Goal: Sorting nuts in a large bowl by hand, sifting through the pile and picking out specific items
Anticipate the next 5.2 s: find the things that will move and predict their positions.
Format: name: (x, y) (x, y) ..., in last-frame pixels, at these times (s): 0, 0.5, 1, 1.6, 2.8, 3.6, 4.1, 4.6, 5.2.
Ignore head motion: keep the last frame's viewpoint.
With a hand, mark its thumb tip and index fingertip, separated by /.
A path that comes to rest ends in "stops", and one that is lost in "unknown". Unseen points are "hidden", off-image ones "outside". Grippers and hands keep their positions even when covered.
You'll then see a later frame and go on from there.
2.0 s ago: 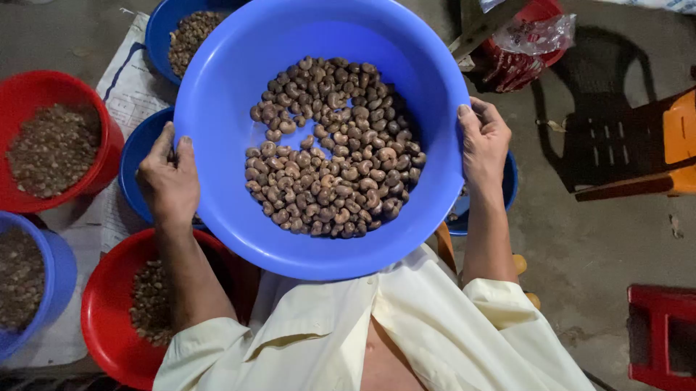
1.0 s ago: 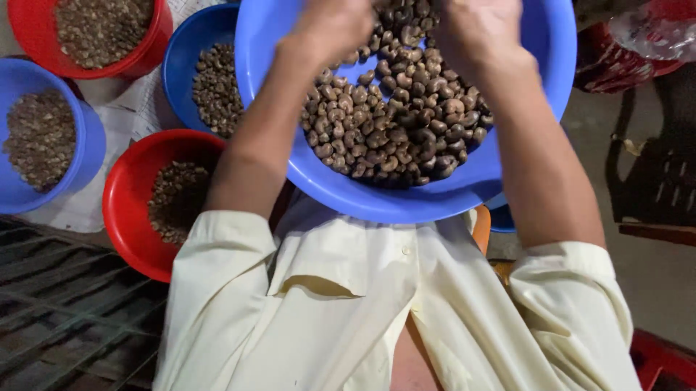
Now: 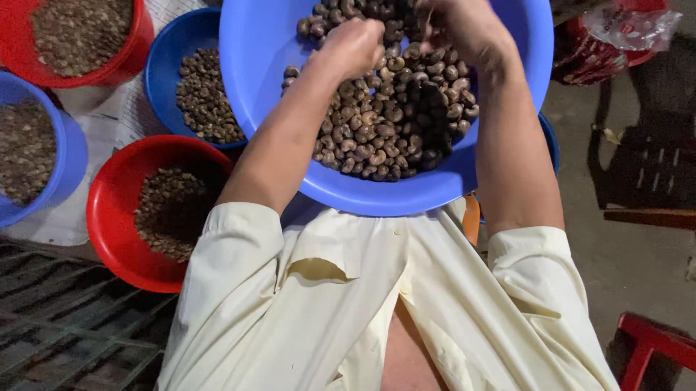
handful of brown cashew nuts: (431, 24) (412, 41) (398, 54) (445, 5) (411, 13) outside (536, 144) hidden hidden
left hand: (370, 52)/(376, 52) (374, 58)/(366, 52) (380, 27)/(377, 37) (376, 76)/(374, 65) outside outside (417, 40)/(423, 24) (377, 126)/(370, 113) (359, 123)/(362, 109)
right hand: (424, 8)/(420, 8) (388, 67)/(395, 37) (390, 68)/(403, 47) outside outside/(408, 16) outside (559, 132)/(539, 137) (563, 103)/(569, 99) (408, 104)/(402, 93)

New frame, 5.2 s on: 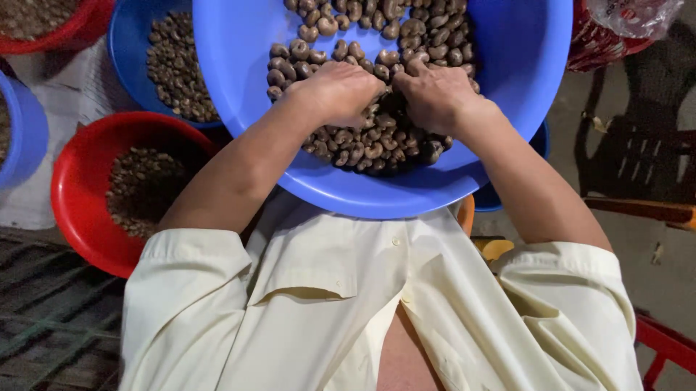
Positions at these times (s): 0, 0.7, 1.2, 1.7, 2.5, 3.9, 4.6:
handful of brown cashew nuts: hidden (371, 39) (372, 73) (375, 55) hidden (381, 20) outside
left hand: (359, 120)/(362, 104) (364, 34)/(390, 36) (374, 95)/(363, 98) (381, 71)/(375, 74) (379, 99)/(364, 92) (409, 31)/(392, 27) outside
right hand: (413, 101)/(406, 88) (392, 67)/(390, 73) (396, 101)/(404, 94) (385, 122)/(383, 99) (417, 30)/(425, 72) (375, 117)/(386, 95) (370, 112)/(382, 112)

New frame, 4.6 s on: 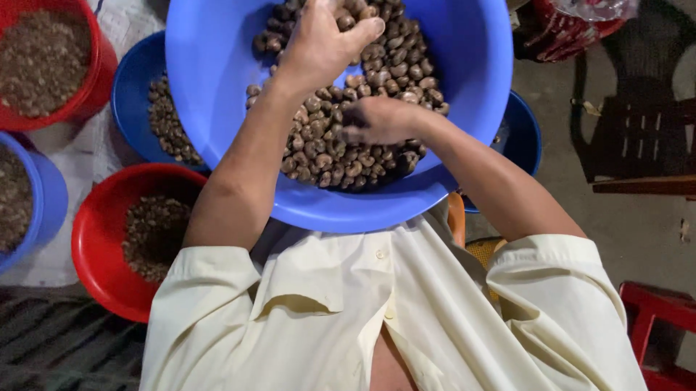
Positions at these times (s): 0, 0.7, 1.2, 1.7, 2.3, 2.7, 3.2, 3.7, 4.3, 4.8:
handful of brown cashew nuts: (352, 15) (373, 30) (550, 28) (496, 148) hidden hidden hidden hidden hidden hidden
handful of brown cashew nuts: hidden hidden hidden hidden hidden hidden hidden (411, 25) (367, 59) (375, 29)
left hand: (377, 21)/(362, 28) (385, 15)/(388, 9) (413, 105)/(424, 87) (371, 101)/(390, 97) (367, 47)/(379, 55) (350, 37)/(359, 41) (332, 79)/(349, 75) (359, 67)/(356, 72) (343, 32)/(342, 35) (348, 75)/(339, 67)
right hand: (338, 133)/(351, 130) outside/(367, 8) outside/(576, 5) (512, 133)/(502, 137) (543, 34)/(562, 7) (388, 39)/(389, 33) (393, 36)/(401, 29) outside/(417, 10) (361, 61)/(373, 48) (370, 31)/(376, 22)

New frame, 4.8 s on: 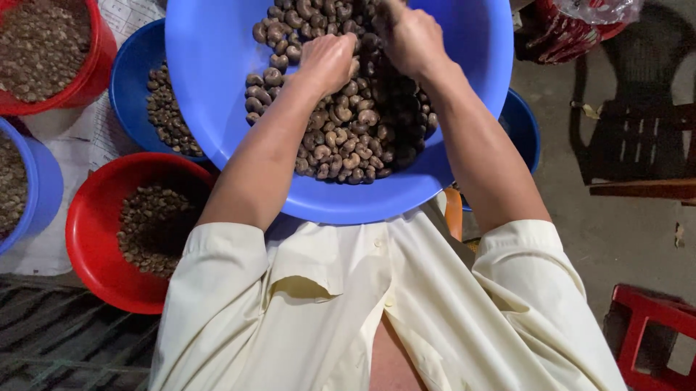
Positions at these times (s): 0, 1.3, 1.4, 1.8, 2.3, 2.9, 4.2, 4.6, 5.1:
handful of brown cashew nuts: (383, 17) (392, 25) (383, 38) (369, 59) (371, 36) (412, 17) outside (544, 8) (487, 137)
left hand: (354, 65)/(345, 56) (327, 62)/(329, 56) (320, 73)/(328, 67) (351, 40)/(351, 43) outside (354, 79)/(351, 67) outside (424, 142)/(444, 95) (389, 112)/(420, 74)
right hand: (378, 19)/(384, 10) (382, 32)/(388, 23) (372, 49)/(381, 40) (362, 68)/(381, 61) (361, 42)/(373, 29) outside/(397, 0) outside outside (500, 125)/(489, 122)

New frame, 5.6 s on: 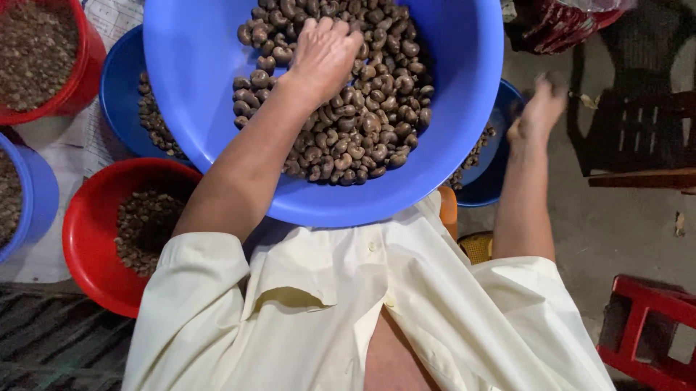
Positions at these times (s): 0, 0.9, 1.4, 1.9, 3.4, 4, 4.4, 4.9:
handful of brown cashew nuts: hidden hidden hidden hidden (393, 23) (376, 42) (357, 65) (381, 10)
left hand: (334, 57)/(353, 45) (373, 77)/(375, 79) (368, 87)/(365, 85) (366, 64)/(371, 60) (330, 72)/(337, 72) (332, 64)/(337, 66) outside/(335, 1) (312, 67)/(318, 59)
right hand: (542, 77)/(550, 72) (394, 39)/(400, 34) (394, 65)/(387, 56) (396, 89)/(391, 75) outside/(392, 16) (368, 46)/(379, 37) (362, 79)/(356, 51) (354, 14)/(364, 19)

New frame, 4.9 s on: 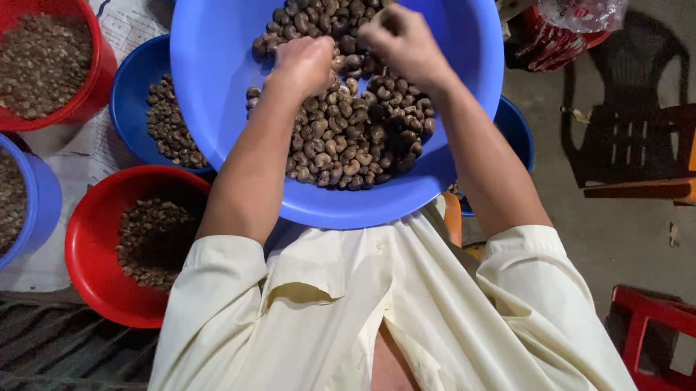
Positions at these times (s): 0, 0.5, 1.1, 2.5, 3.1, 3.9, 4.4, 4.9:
handful of brown cashew nuts: (387, 28) (414, 35) (363, 70) (390, 32) (375, 35) (403, 24) (545, 14) (491, 147)
left hand: (321, 80)/(327, 72) (346, 40)/(350, 48) (346, 55)/(343, 54) (315, 67)/(325, 73) (371, 7)/(366, 5) (408, 16)/outside (406, 79)/(411, 52) (562, 298)/(631, 265)
right hand: (363, 32)/(371, 36) outside/(397, 9) (354, 75)/(363, 57) outside/(377, 16) outside/(351, 48) outside/(395, 3) outside (508, 126)/(495, 138)

